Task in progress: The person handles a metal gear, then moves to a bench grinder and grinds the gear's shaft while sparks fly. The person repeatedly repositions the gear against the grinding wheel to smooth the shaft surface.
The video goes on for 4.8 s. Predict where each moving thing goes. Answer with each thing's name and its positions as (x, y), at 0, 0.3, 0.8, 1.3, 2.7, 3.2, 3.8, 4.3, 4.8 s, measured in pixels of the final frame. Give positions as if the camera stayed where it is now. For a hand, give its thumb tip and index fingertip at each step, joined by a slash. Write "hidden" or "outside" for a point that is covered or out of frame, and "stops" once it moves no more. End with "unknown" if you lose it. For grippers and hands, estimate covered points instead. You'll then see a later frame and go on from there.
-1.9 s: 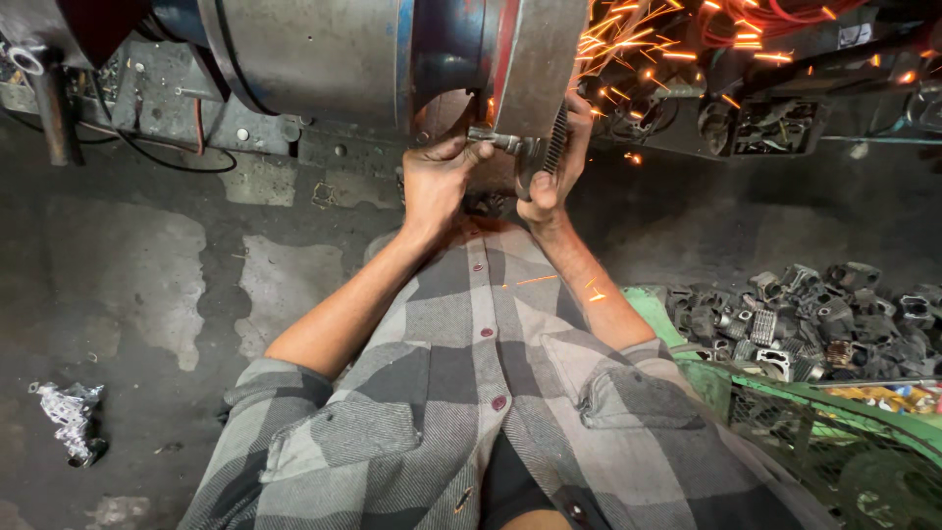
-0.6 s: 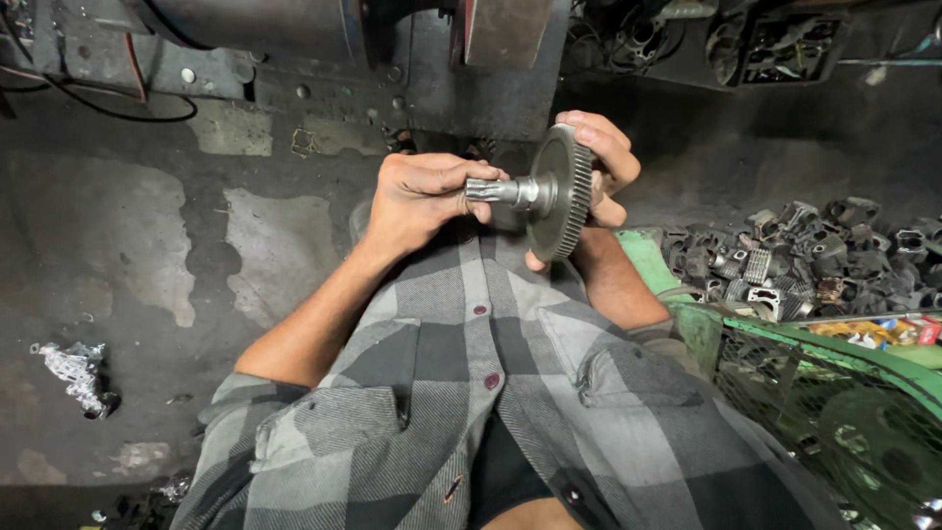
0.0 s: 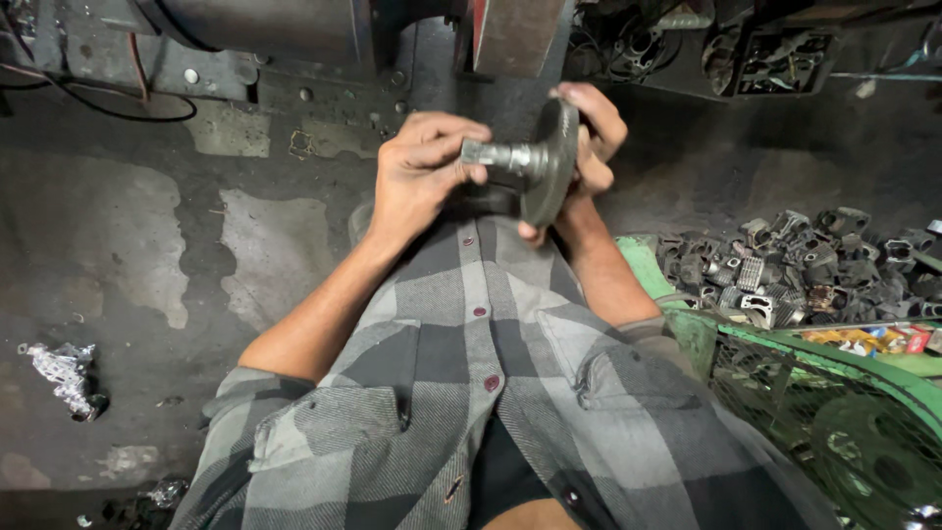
steel gear with splined shaft: (536, 160) (528, 105) (530, 98) (528, 95) (517, 84) (556, 160) (567, 180) (583, 214) (523, 223)
left hand: (483, 173)/(482, 138) (479, 114)/(470, 82) (474, 100)/(465, 70) (476, 95)/(464, 68) (475, 78)/(464, 86) (508, 183)/(502, 146) (518, 204)/(517, 168) (526, 226)/(529, 190) (470, 231)/(474, 191)
right hand: (525, 230)/(575, 136) (516, 167)/(564, 66) (512, 150)/(559, 59) (513, 144)/(556, 53) (540, 98)/(544, 33) (578, 212)/(571, 118) (582, 224)/(588, 146) (580, 262)/(617, 192) (505, 292)/(565, 211)

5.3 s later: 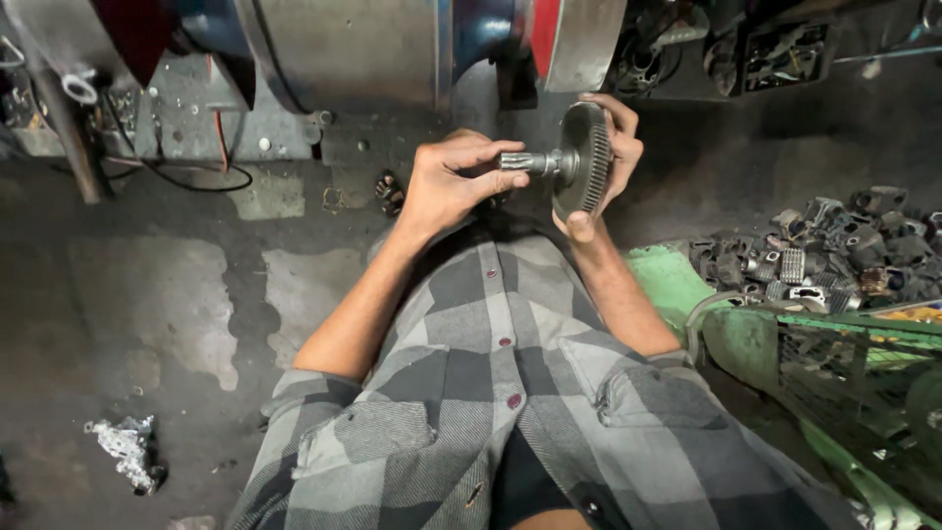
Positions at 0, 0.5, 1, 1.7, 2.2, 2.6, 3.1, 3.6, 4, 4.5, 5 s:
steel gear with splined shaft: (568, 163) (568, 131) (568, 123) (570, 116) (572, 116) (571, 115) (571, 128) (571, 149) (571, 116) stops
left hand: (520, 182)/(516, 145) (519, 141)/(513, 115) (520, 129)/(512, 105) (521, 124)/(511, 105) (527, 121)/(504, 114) (529, 116)/(518, 105) (526, 139)/(522, 116) (521, 168)/(522, 135) (525, 131)/(518, 102) (531, 121)/(518, 98) (530, 122)/(509, 109)
right hand: (573, 212)/(603, 124) (571, 172)/(596, 94) (576, 156)/(585, 82) (582, 139)/(588, 71) (597, 128)/(590, 77) (602, 116)/(592, 72) (590, 154)/(601, 84) (576, 202)/(607, 113) (586, 156)/(601, 79) (592, 141)/(605, 72) (606, 138)/(633, 63)

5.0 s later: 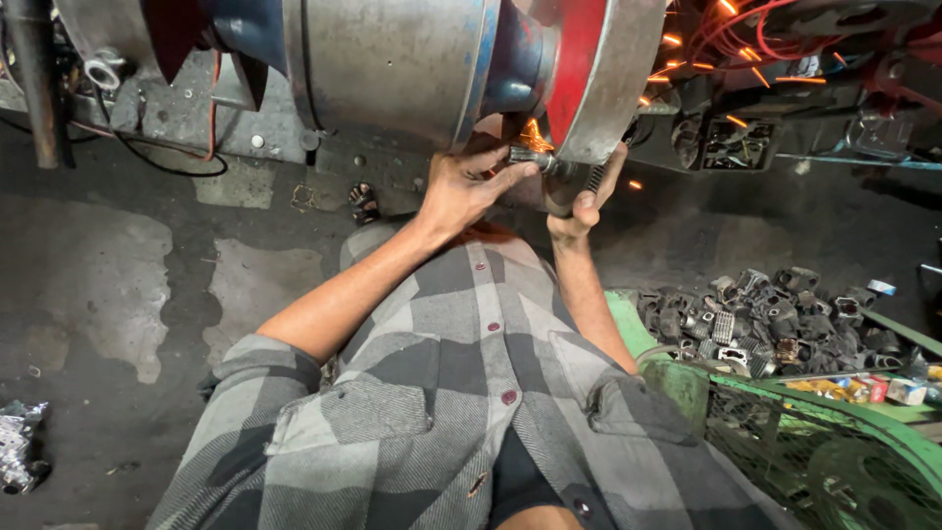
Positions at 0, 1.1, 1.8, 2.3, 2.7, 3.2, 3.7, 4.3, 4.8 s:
steel gear with splined shaft: (567, 171) (563, 168) (569, 246) (564, 177) (569, 168) (569, 167) (567, 167) (558, 169) (571, 216)
left hand: (528, 171)/(509, 155) (527, 167)/(519, 152) (519, 252)/(528, 220) (523, 185)/(518, 154) (527, 173)/(523, 143) (524, 171)/(522, 144) (523, 166)/(521, 153) (524, 161)/(519, 150) (520, 223)/(526, 189)
right hand: (591, 196)/(622, 133) (602, 174)/(602, 124) (557, 305)/(611, 220) (563, 219)/(590, 145) (571, 207)/(599, 133) (581, 202)/(598, 129) (584, 184)/(587, 129) (590, 168)/(597, 119) (564, 263)/(604, 189)

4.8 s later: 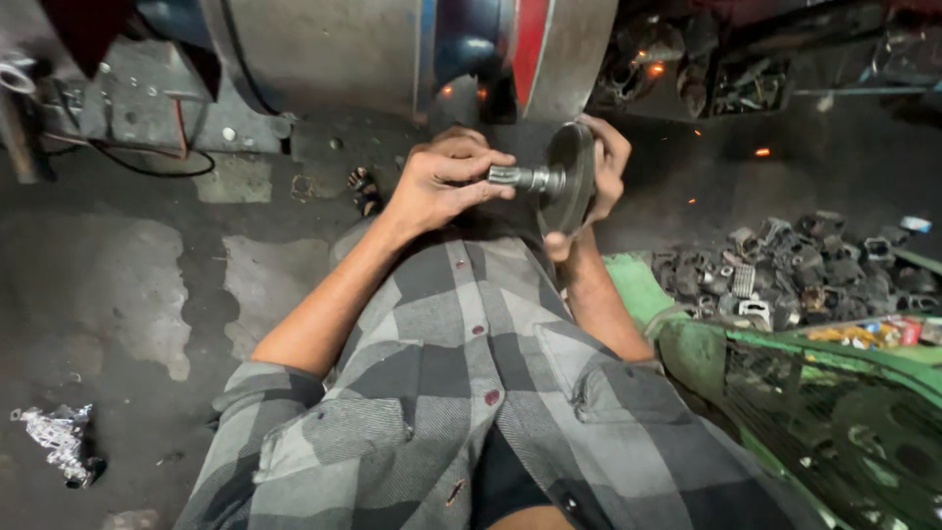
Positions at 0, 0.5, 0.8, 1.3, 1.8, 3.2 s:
steel gear with splined shaft: (556, 181) (558, 188) (554, 143) (554, 134) (554, 132) (556, 177)
left hand: (505, 194)/(508, 157) (505, 200)/(510, 165) (508, 157)/(503, 125) (507, 144)/(501, 113) (505, 141)/(497, 112) (510, 189)/(507, 156)
right hand: (552, 231)/(588, 149) (548, 248)/(596, 174) (555, 201)/(594, 115) (558, 180)/(582, 94) (560, 167)/(572, 92) (571, 219)/(579, 144)

